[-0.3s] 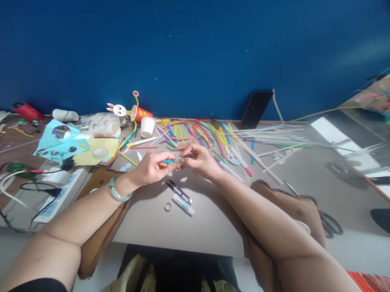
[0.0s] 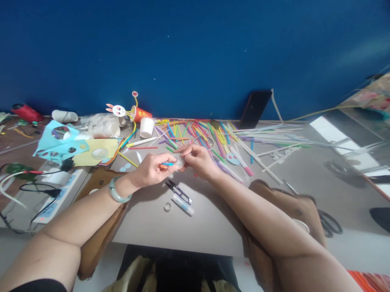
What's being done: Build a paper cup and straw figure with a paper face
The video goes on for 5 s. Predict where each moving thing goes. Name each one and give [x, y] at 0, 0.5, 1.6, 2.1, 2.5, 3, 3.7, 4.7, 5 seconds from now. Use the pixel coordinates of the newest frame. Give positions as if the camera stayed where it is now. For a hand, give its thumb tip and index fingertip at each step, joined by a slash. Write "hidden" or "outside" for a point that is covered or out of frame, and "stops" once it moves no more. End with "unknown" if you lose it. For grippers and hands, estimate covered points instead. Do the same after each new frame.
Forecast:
bundle of blue and orange straws: [165, 165] [163, 163] [161, 162] [162, 163] [164, 165] [158, 156] [161, 160] stops
left hand: [176, 167]/[175, 163] [176, 166]/[177, 161] [177, 165]/[176, 163] [177, 165]/[177, 163] [178, 169]/[178, 166] [175, 159]/[172, 160] [176, 164]/[173, 165] stops
right hand: [179, 156]/[183, 157] [179, 158]/[182, 155] [180, 158]/[183, 156] [180, 160]/[183, 157] [180, 157]/[183, 157] [178, 161]/[180, 150] [179, 165]/[181, 156] [180, 160]/[180, 157] [178, 163]/[180, 157]

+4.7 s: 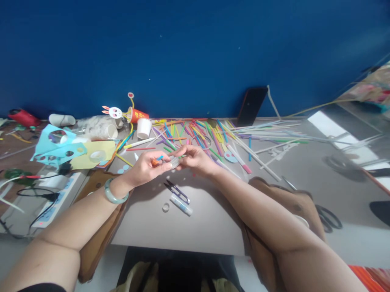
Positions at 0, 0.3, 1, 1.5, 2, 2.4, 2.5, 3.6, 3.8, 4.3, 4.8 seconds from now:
roll of clear tape: [174, 162] [174, 161] [169, 154] [171, 160] [172, 161] [172, 162] [172, 162] [172, 159] [174, 155] [173, 158] [179, 158]
bundle of blue and orange straws: [157, 161] [157, 159] [150, 151] [154, 154] [155, 155] [156, 156] [156, 156] [156, 156] [155, 156] [158, 158] [159, 160]
left hand: [172, 165]/[169, 167] [172, 164]/[169, 166] [166, 152]/[160, 157] [167, 156]/[161, 160] [168, 159]/[163, 161] [168, 160]/[163, 163] [169, 160]/[163, 163] [171, 160]/[165, 163] [171, 160]/[169, 158] [172, 165]/[164, 166] [175, 168]/[172, 163]
right hand: [176, 160]/[177, 157] [175, 163]/[177, 157] [174, 153]/[177, 150] [173, 154]/[175, 157] [176, 155]/[178, 159] [176, 156]/[178, 160] [176, 156]/[177, 160] [179, 144]/[181, 150] [187, 136]/[187, 144] [187, 136]/[187, 143] [199, 123]/[198, 134]

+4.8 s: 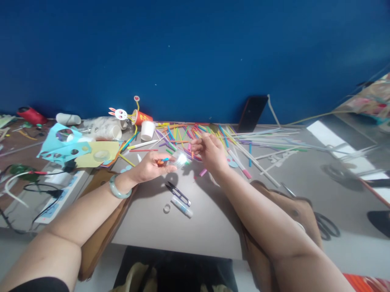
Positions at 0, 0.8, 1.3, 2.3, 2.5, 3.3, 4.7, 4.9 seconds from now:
roll of clear tape: [182, 161] [173, 167] [174, 171] [177, 160] [178, 160] [187, 163] [186, 167] [186, 167]
bundle of blue and orange straws: [162, 161] [161, 150] [162, 150] [161, 154] [162, 155] [167, 165] stops
left hand: [177, 170]/[175, 165] [173, 154]/[175, 149] [177, 155]/[175, 155] [176, 148]/[175, 147] [176, 152]/[174, 147] [177, 150]/[176, 155] [180, 150]/[175, 159] [180, 151]/[177, 160]
right hand: [202, 128]/[201, 138] [180, 145]/[186, 149] [175, 153]/[180, 155] [178, 150]/[179, 154] [180, 147]/[182, 152] [183, 144]/[186, 147] [177, 152]/[180, 155] [177, 152]/[180, 155]

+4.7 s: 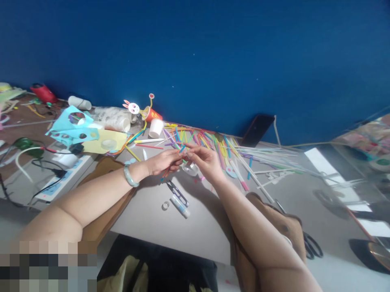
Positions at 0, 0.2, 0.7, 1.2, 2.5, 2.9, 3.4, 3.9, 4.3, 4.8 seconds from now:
bundle of blue and orange straws: [174, 160] [174, 161] [172, 159] [171, 161] [172, 160] [172, 162] [175, 159] [180, 165] [180, 167] [181, 169]
left hand: [189, 152]/[181, 160] [187, 152]/[183, 160] [182, 151]/[181, 157] [185, 151]/[183, 153] [184, 149]/[182, 154] [184, 149]/[181, 154] [185, 153]/[182, 159] [189, 162]/[188, 172] [187, 165]/[187, 175] [188, 169]/[187, 179]
right hand: [187, 152]/[187, 156] [187, 153]/[187, 156] [190, 149]/[191, 153] [190, 150]/[191, 154] [185, 154]/[186, 157] [185, 155]/[185, 157] [193, 146]/[193, 148] [187, 155]/[187, 156] [189, 159]/[186, 158] [188, 158]/[185, 159]

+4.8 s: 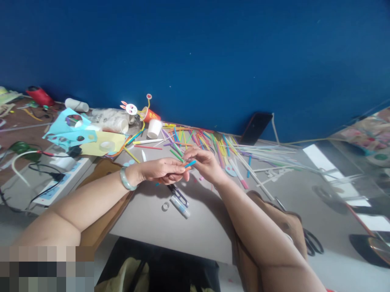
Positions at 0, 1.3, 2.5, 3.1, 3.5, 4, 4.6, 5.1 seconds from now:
bundle of blue and orange straws: [180, 170] [180, 168] [178, 158] [178, 158] [179, 159] [179, 157] [180, 156] [184, 153]
left hand: [187, 169]/[186, 180] [183, 172]/[185, 178] [186, 154]/[181, 160] [184, 153]/[177, 162] [185, 155]/[182, 162] [184, 154]/[179, 163] [182, 156]/[178, 162] [180, 154]/[182, 149]

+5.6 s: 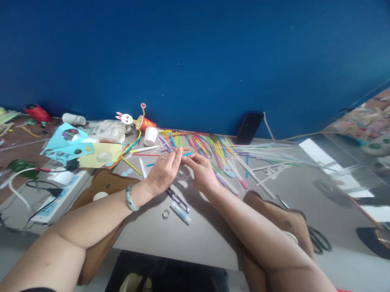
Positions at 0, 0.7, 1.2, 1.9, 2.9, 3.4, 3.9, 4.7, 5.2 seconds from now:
roll of clear tape: [183, 174] [189, 170] [188, 171] [182, 166] [185, 165] [188, 166] stops
bundle of blue and orange straws: [181, 157] [175, 165] [174, 165] [168, 163] [172, 155] [169, 157] [174, 154] [180, 158] [177, 158]
left hand: [175, 161]/[181, 148] [183, 164]/[181, 166] [183, 161]/[182, 160] [177, 157]/[176, 159] [175, 154]/[175, 156] [178, 151]/[177, 153] [174, 156]/[179, 151] [182, 160]/[184, 150] [183, 159]/[182, 157]
right hand: [181, 156]/[184, 161] [181, 159]/[181, 159] [179, 162]/[187, 153] [176, 168]/[176, 162] [182, 160]/[175, 155] [186, 158]/[179, 153] [184, 158]/[179, 153] [185, 154]/[186, 158] [182, 157]/[184, 159]

